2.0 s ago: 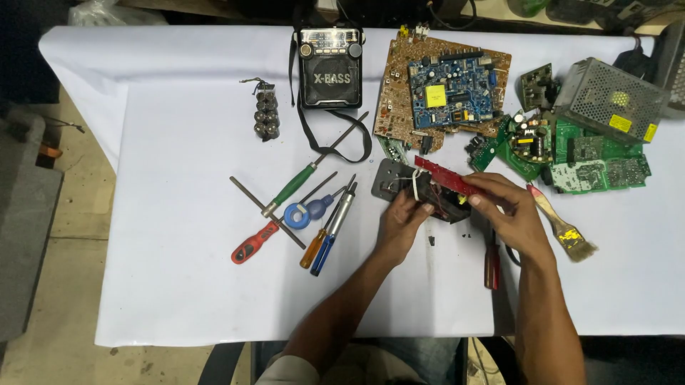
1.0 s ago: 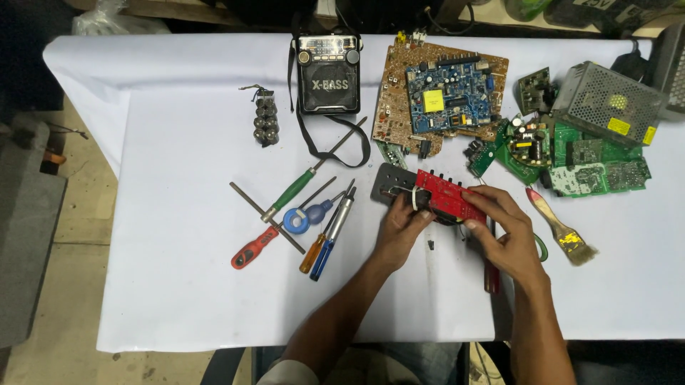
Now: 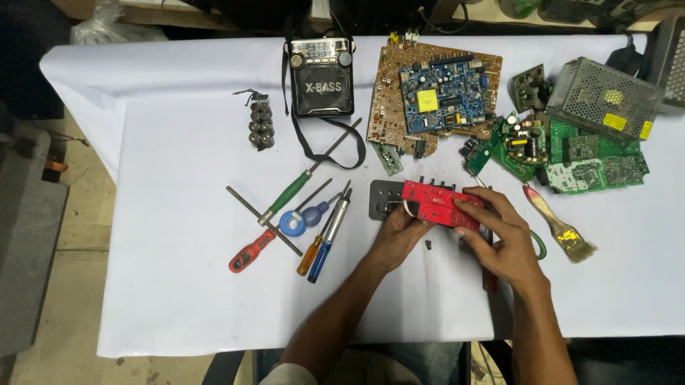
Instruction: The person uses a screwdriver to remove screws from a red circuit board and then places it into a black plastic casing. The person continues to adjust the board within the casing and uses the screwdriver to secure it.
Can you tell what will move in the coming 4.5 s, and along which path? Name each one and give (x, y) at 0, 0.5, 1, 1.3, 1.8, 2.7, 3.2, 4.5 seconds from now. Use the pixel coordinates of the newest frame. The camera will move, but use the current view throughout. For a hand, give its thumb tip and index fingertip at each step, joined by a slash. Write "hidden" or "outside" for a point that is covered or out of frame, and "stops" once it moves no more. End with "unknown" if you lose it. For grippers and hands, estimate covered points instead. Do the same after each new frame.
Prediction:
red circuit board: (441, 204) (442, 204) (445, 197) (442, 193) (432, 217) (431, 222) (437, 217) (450, 197)
black plastic casing: hidden hidden (439, 218) (439, 213) (427, 197) (431, 201) hidden (446, 220)
right hand: (459, 229)/(456, 204) (458, 229)/(459, 204) (464, 220)/(464, 196) (463, 210)/(461, 191) (456, 238)/(454, 205) (448, 242)/(456, 216) (459, 243)/(463, 210) (466, 222)/(466, 194)

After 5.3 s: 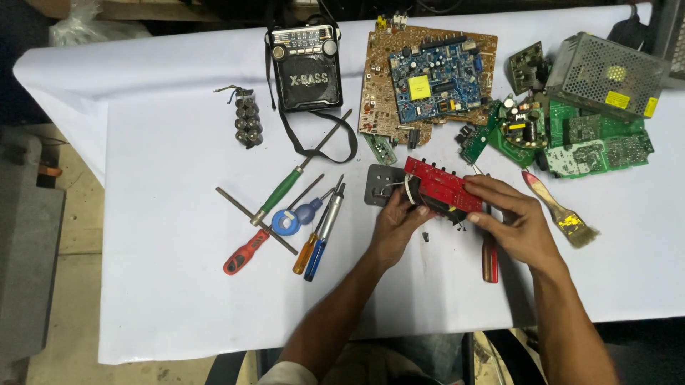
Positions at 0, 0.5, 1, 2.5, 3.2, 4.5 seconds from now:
red circuit board: (443, 186) (445, 188) (448, 191) (446, 194) (444, 210) (426, 229)
black plastic casing: (437, 205) (444, 212) (445, 213) (437, 197) (438, 190) hidden
left hand: (428, 209)/(418, 179) (429, 211)/(421, 181) (433, 214)/(429, 186) (428, 206)/(414, 178) (429, 217)/(419, 183) (403, 235)/(413, 204)
right hand: (467, 217)/(464, 185) (472, 216)/(471, 188) (476, 216)/(465, 188) (470, 228)/(463, 197) (461, 241)/(456, 211) (440, 243)/(437, 227)

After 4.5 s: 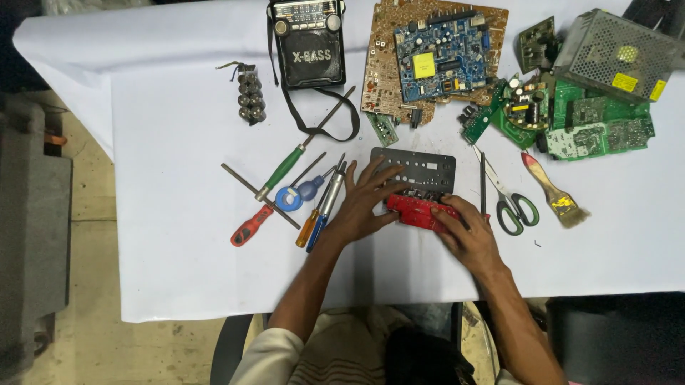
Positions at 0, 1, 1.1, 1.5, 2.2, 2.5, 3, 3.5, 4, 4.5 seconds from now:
right hand: (436, 226)/(433, 210) (439, 229)/(466, 208) (439, 231)/(465, 210) (438, 232)/(457, 219) (440, 230)/(458, 219) (441, 230)/(458, 219) (441, 230)/(465, 211) (442, 229)/(465, 208) (440, 230)/(463, 213) (441, 227)/(463, 207)

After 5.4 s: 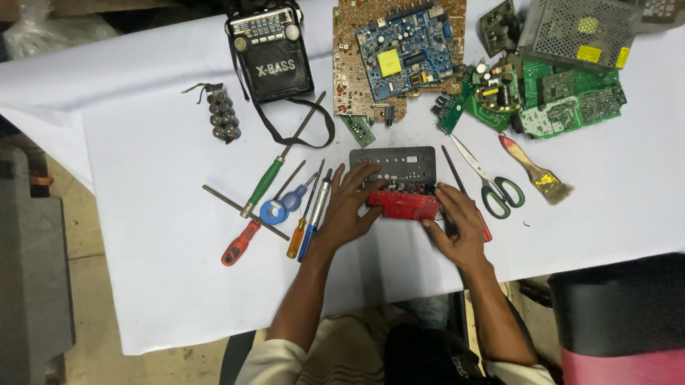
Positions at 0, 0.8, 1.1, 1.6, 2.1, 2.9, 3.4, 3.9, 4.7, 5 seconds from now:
right hand: (423, 218)/(435, 191) (427, 218)/(434, 186) (429, 218)/(435, 187) (427, 218)/(435, 184) (424, 219)/(432, 186) (420, 219)/(422, 190) (423, 221)/(423, 196) stops

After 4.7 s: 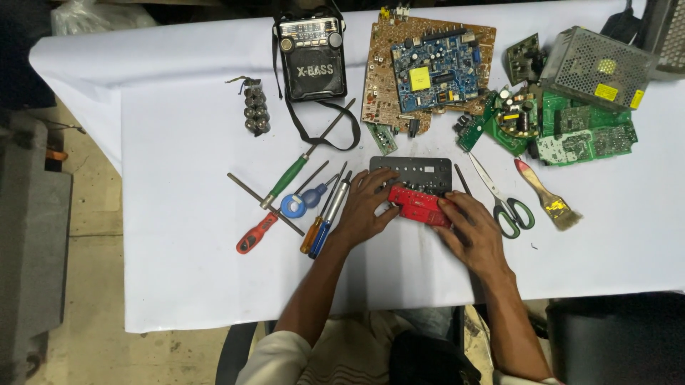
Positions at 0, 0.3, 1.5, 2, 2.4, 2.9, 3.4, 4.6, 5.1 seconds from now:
right hand: (436, 226)/(438, 203) (436, 226)/(439, 203) (444, 226)/(469, 182) (444, 222)/(466, 179) (440, 223)/(473, 178) (437, 225)/(463, 183) (439, 225)/(456, 191) stops

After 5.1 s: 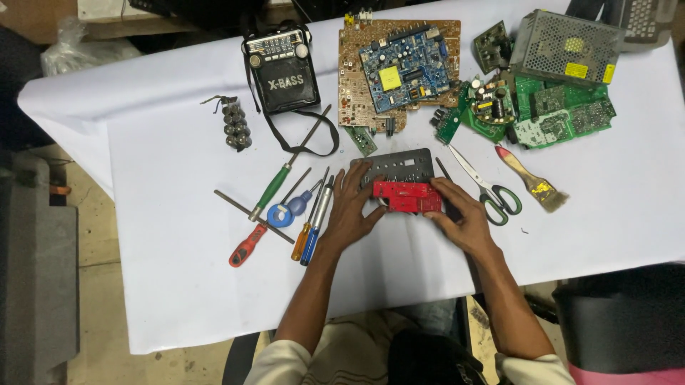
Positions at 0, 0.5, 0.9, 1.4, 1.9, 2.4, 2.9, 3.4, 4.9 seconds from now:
left hand: (385, 208)/(384, 177) (385, 204)/(370, 207) (380, 200)/(378, 197) (381, 202)/(385, 196) (386, 203)/(387, 200) (389, 206)/(389, 196) (395, 212)/(390, 202) (391, 217)/(391, 207) (392, 221)/(395, 203)
right hand: (425, 215)/(434, 184) (430, 208)/(437, 178) (424, 210)/(432, 179) (423, 209)/(431, 179) (424, 208)/(426, 182) (431, 206)/(427, 182) (431, 210)/(433, 184) (429, 214)/(425, 186) (430, 220)/(422, 203)

